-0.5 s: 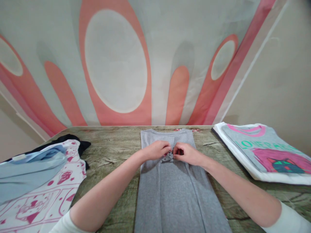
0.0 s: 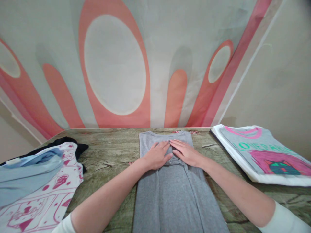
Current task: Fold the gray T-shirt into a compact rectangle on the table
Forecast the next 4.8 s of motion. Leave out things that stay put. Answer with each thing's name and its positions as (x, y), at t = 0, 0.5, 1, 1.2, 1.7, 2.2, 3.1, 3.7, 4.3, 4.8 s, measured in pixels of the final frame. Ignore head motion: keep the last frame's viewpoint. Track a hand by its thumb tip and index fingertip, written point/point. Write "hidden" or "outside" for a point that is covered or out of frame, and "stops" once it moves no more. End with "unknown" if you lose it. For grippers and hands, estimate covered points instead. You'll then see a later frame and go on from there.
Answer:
gray T-shirt: (173, 183) (172, 182) (174, 188) (176, 194) (176, 202) (179, 217) (178, 209) (179, 215) (179, 218) (181, 222)
left hand: (173, 155)/(172, 145) (173, 157)/(171, 143) (173, 155)/(172, 142) (173, 154)/(172, 142) (168, 146)/(168, 138) (165, 177)/(159, 159) (157, 213)/(158, 186) outside/(169, 232) outside outside
right hand: (174, 151)/(169, 143) (179, 147)/(177, 138) (181, 144)/(181, 135) (183, 146)/(182, 136) (187, 185)/(181, 164) (188, 186)/(183, 164) outside/(193, 193) outside outside outside

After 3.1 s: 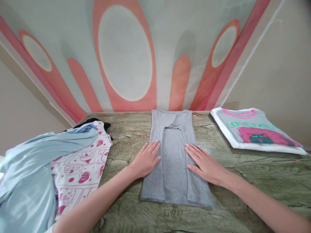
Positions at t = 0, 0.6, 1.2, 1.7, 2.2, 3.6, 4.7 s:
gray T-shirt: (174, 157) (173, 158) (174, 159) (174, 158) (176, 137) (171, 124) (173, 153)
left hand: (161, 159)/(161, 146) (164, 187)/(167, 164) (146, 179)/(160, 177) (155, 181)/(161, 179) (154, 122)/(157, 124) (159, 110)/(162, 107) (170, 130)/(169, 129)
right hand: (189, 168)/(185, 150) (190, 189)/(180, 166) (203, 179)/(189, 176) (200, 170)/(198, 172) (195, 123)/(193, 126) (186, 112)/(184, 112) (173, 132)/(172, 130)

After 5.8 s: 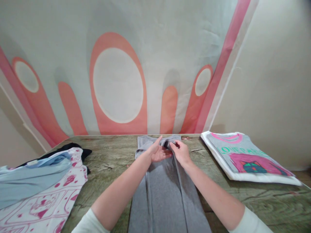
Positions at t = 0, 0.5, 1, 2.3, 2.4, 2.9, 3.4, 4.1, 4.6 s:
gray T-shirt: (165, 184) (165, 174) (162, 174) (163, 171) (164, 172) (165, 183) (164, 186) (166, 191) (166, 193)
right hand: (171, 143)/(170, 143) (180, 139)/(177, 138) (178, 144)/(175, 139) (177, 135)/(175, 133) (177, 136)/(174, 133) (179, 145)/(178, 140) (191, 175)/(184, 166) (193, 173)/(184, 167) (196, 175)/(183, 169)

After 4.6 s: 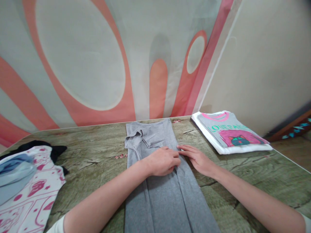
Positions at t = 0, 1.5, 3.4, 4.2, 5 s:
gray T-shirt: (161, 179) (160, 174) (159, 179) (159, 170) (158, 163)
left hand: (173, 167)/(176, 167) outside/(215, 232) (174, 158)/(170, 145) (170, 153)/(166, 143) (149, 130)/(149, 128)
right hand: (190, 156)/(177, 153) (189, 155)/(177, 152) (213, 213)/(195, 209) (164, 124)/(166, 118) (168, 125)/(165, 124)

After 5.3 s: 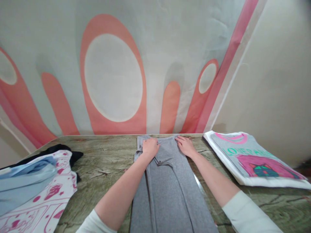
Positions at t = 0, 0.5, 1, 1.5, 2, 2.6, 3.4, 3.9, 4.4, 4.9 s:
left hand: (160, 145)/(157, 143) (158, 142)/(155, 142) (148, 153)/(147, 148) (136, 148)/(138, 146) (135, 150)/(139, 142) (151, 149)/(148, 150) (149, 148)/(150, 145) (153, 152)/(153, 150) stops
right hand: (179, 142)/(176, 139) (179, 143)/(176, 138) (171, 146)/(171, 138) (167, 149)/(166, 141) (162, 159)/(164, 159) (166, 163)/(165, 164) (168, 170)/(166, 171) (165, 165)/(162, 165) (164, 165)/(163, 163) (163, 166)/(161, 163)

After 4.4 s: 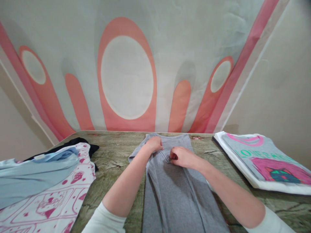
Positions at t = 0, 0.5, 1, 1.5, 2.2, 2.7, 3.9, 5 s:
left hand: (162, 149)/(161, 148) (162, 149)/(161, 148) (162, 149)/(161, 147) (159, 146)/(158, 146) (161, 143)/(162, 140) (177, 162)/(173, 162) unknown
right hand: (173, 161)/(172, 159) (172, 162)/(170, 159) (177, 167)/(173, 166) (178, 169)/(171, 166) (181, 160)/(173, 161) (182, 153)/(180, 152) (180, 142)/(180, 137) (183, 141)/(184, 135)

